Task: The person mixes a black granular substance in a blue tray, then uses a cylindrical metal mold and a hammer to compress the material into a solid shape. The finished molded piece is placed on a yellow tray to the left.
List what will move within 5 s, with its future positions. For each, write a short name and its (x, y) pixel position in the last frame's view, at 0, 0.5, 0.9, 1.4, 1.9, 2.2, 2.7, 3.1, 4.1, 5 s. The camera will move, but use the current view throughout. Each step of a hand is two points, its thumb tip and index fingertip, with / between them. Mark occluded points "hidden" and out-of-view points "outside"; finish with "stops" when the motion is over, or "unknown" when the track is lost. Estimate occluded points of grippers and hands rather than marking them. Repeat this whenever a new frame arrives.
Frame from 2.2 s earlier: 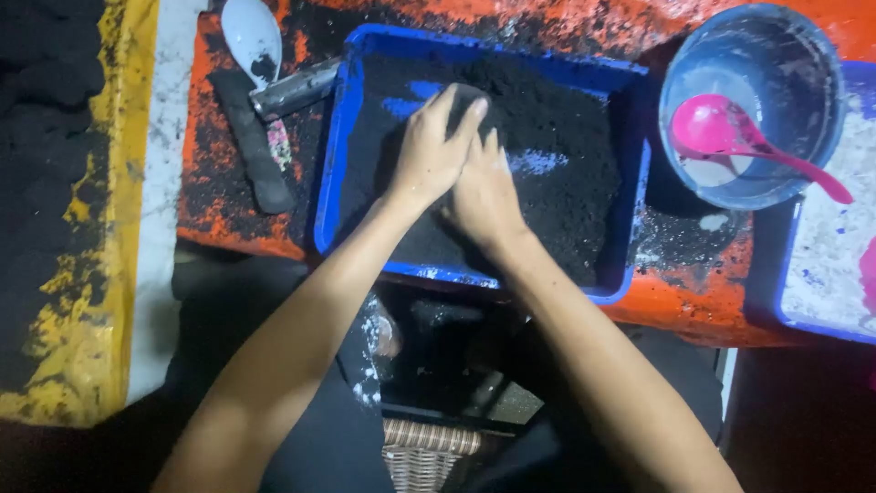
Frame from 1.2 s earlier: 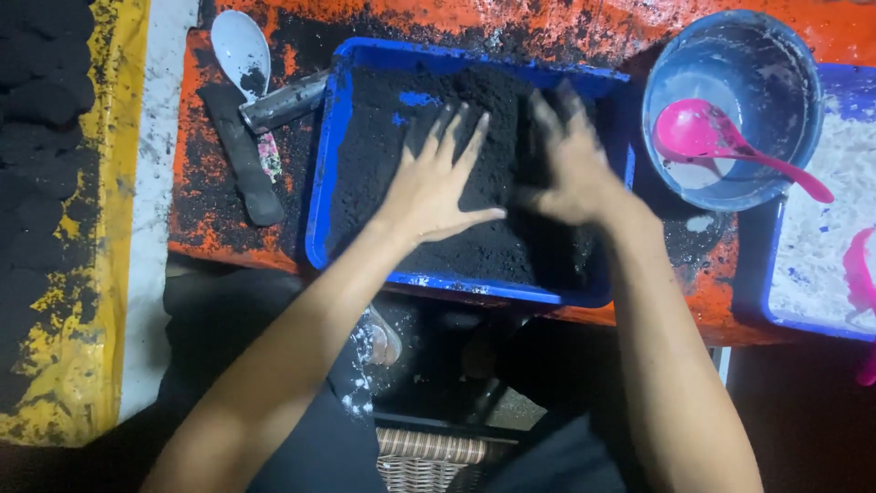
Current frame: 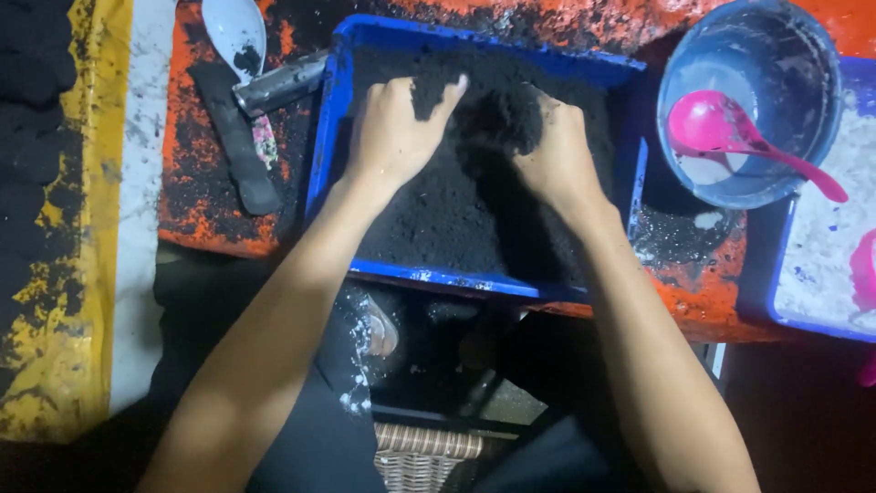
left hand: (459, 85)/(433, 125) (434, 114)/(403, 58) (485, 119)/(474, 100) (432, 104)/(407, 58) (466, 126)/(418, 75) (500, 131)/(458, 101) (429, 131)/(423, 72) (433, 110)/(395, 44) (422, 79)/(417, 71) (412, 35)/(403, 89)
right hand: (493, 126)/(506, 126) (530, 181)/(573, 92) (458, 187)/(474, 129) (550, 149)/(535, 103) (514, 223)/(539, 102) (467, 181)/(494, 95) (519, 145)/(505, 82) (531, 168)/(564, 75) (583, 123)/(576, 89) (466, 153)/(450, 99)

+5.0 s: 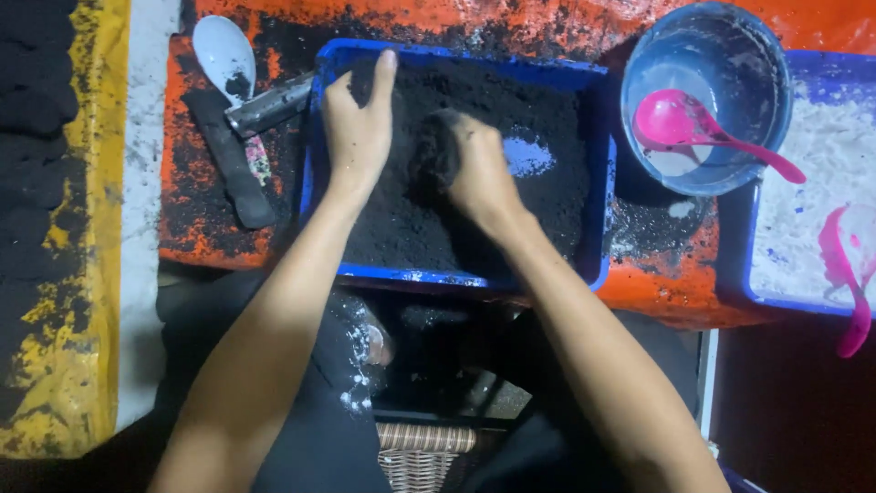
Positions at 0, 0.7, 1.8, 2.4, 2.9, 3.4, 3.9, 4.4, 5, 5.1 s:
left hand: (386, 56)/(380, 103) (425, 112)/(379, 61) (420, 85)/(385, 115) (477, 128)/(437, 113) (417, 84)/(417, 127) (396, 82)/(362, 57) (476, 185)/(427, 136) (429, 126)/(431, 147) (435, 150)/(412, 112) (419, 128)/(396, 116)
right hand: (444, 160)/(425, 111) (496, 241)/(523, 100) (548, 128)/(529, 95) (435, 227)/(475, 148) (474, 169)/(464, 141) (571, 123)/(571, 109) (442, 262)/(455, 171) (453, 165)/(459, 155) (507, 136)/(521, 101) (540, 106)/(568, 154)

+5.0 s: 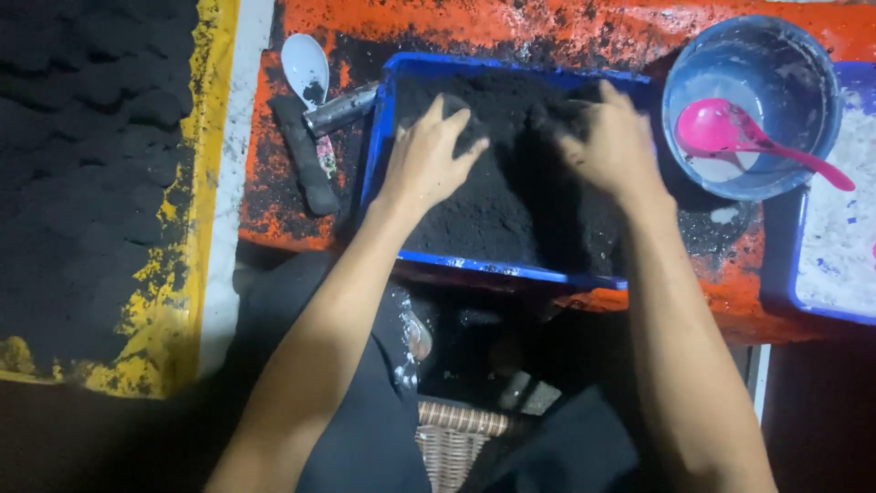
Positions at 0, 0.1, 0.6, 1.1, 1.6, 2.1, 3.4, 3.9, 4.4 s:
metal cylindrical mold: (341, 108) (341, 108) (351, 104) (307, 71) (358, 81) (442, 121) (416, 109) (417, 109) (411, 99)
left hand: (486, 143)/(467, 111) (473, 121)/(453, 113) (359, 122)/(342, 113) (342, 84)/(268, 67) (385, 100)/(359, 70) (453, 148)/(427, 105) (417, 138)/(390, 98) (418, 135)/(392, 98) (412, 126)/(387, 92)
right hand: (551, 132)/(566, 102) (584, 105)/(608, 149) (541, 148)/(552, 96) (526, 151)/(528, 90) (530, 148)/(525, 115) (528, 156)/(525, 107) (500, 129)/(506, 108) (563, 161)/(566, 139) (472, 251)/(440, 173)

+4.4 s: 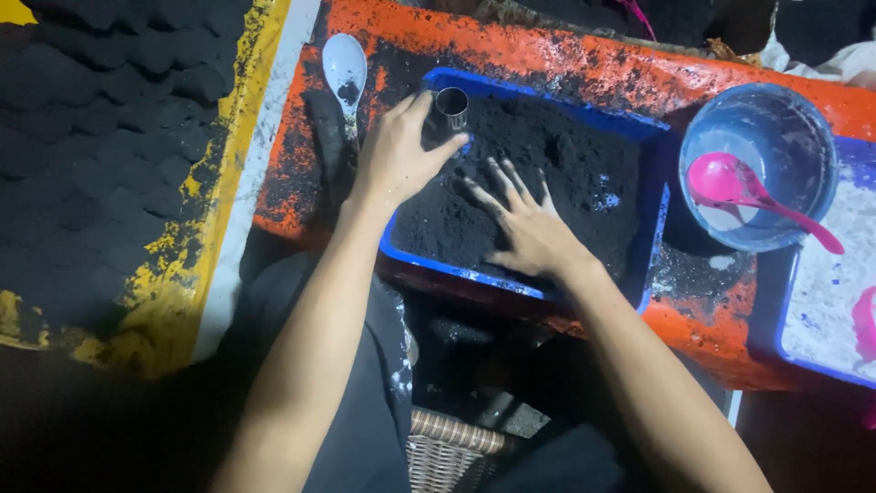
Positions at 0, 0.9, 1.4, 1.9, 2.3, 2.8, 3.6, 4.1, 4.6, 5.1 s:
metal cylindrical mold: (452, 111) (457, 107) (440, 90) (447, 94) (445, 93) (449, 93) (456, 98) (462, 121) (461, 118) (477, 115)
left hand: (454, 136)/(434, 101) (472, 134)/(435, 83) (458, 113)/(428, 95) (465, 118)/(424, 75) (462, 118)/(422, 74) (467, 118)/(428, 73) (470, 124)/(433, 77) (459, 144)/(451, 105) (482, 132)/(442, 89) (462, 119)/(429, 98)
right hand: (489, 264)/(469, 186) (513, 207)/(546, 135) (487, 228)/(476, 190) (541, 192)/(523, 141) (565, 177)/(564, 131) (607, 179)/(605, 165) (587, 167)/(597, 169) (468, 223)/(475, 159) (492, 208)/(482, 169) (528, 108)/(508, 117)

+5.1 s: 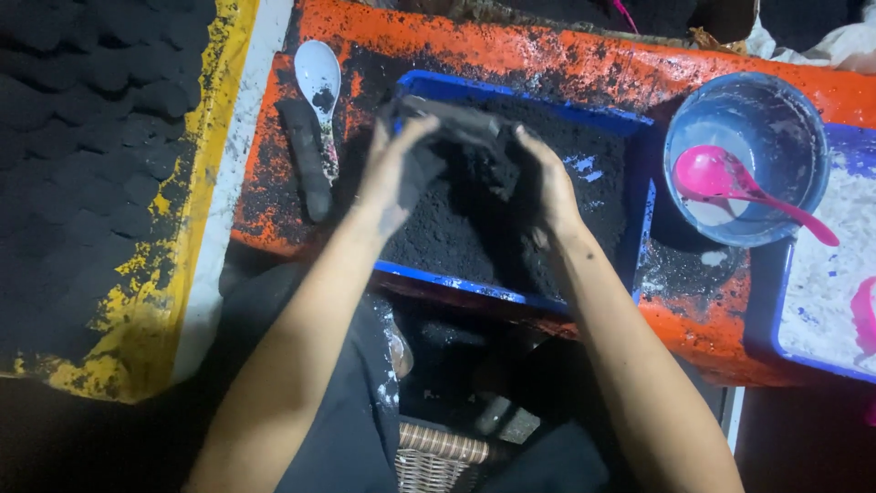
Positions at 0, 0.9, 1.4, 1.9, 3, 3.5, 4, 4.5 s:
metal cylindrical mold: (452, 120) (498, 176) (492, 176) (485, 183) stops
black granular powder: (509, 192) (527, 197) (522, 196) (517, 198) (515, 198) (520, 202) (514, 196) (517, 195)
left hand: (434, 126)/(403, 104) (499, 206)/(491, 181) (488, 207)/(490, 174) (476, 207)/(484, 182) (494, 204)/(490, 181) (476, 214)/(480, 191) (485, 207)/(483, 187) (486, 210)/(482, 192)
right hand: (500, 113)/(484, 122) (593, 91)/(543, 106) (563, 92)/(536, 116) (554, 90)/(555, 135) (514, 223)/(510, 196) (482, 140)/(503, 122) (503, 252)/(510, 199) (543, 229)/(542, 212)

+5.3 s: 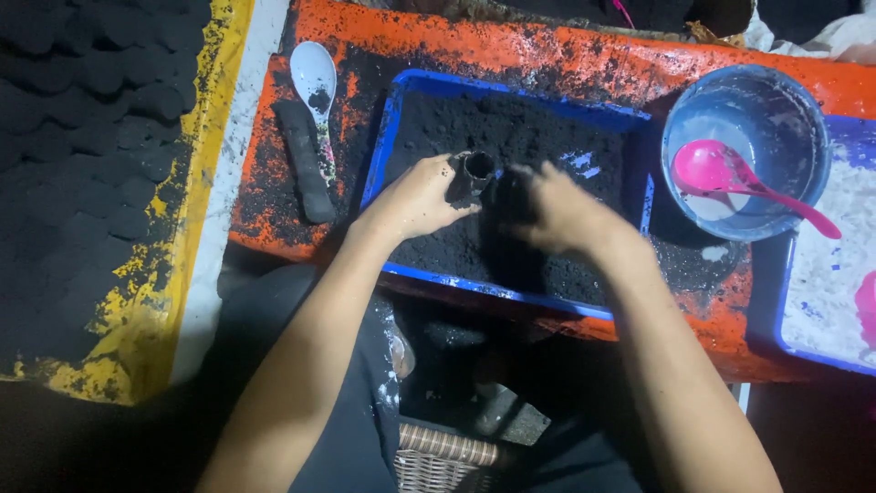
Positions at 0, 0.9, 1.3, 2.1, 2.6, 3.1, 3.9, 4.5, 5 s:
metal cylindrical mold: (475, 175) (478, 176) (484, 174) (482, 172) (477, 180) (466, 177) (464, 178) (458, 182) hidden
black rod-shaped hammer: (304, 160) (304, 160) (304, 160) (304, 160) (304, 160) (304, 160) (304, 160) (290, 161) (283, 135)
left hand: (474, 200)/(472, 188) (481, 203)/(477, 189) (480, 205)/(478, 193) (489, 195)/(486, 180) (477, 203)/(475, 199) (476, 203)/(469, 195) (456, 214)/(458, 195) (468, 208)/(456, 185) (446, 212)/(433, 179)
right hand: (515, 236)/(522, 176) (522, 142)/(523, 123) (509, 161)/(514, 140) (503, 190)/(510, 176) (582, 79)/(510, 84) (541, 196)/(555, 140) (486, 173)/(487, 142) (314, 204)/(324, 194) (311, 171)/(337, 150)

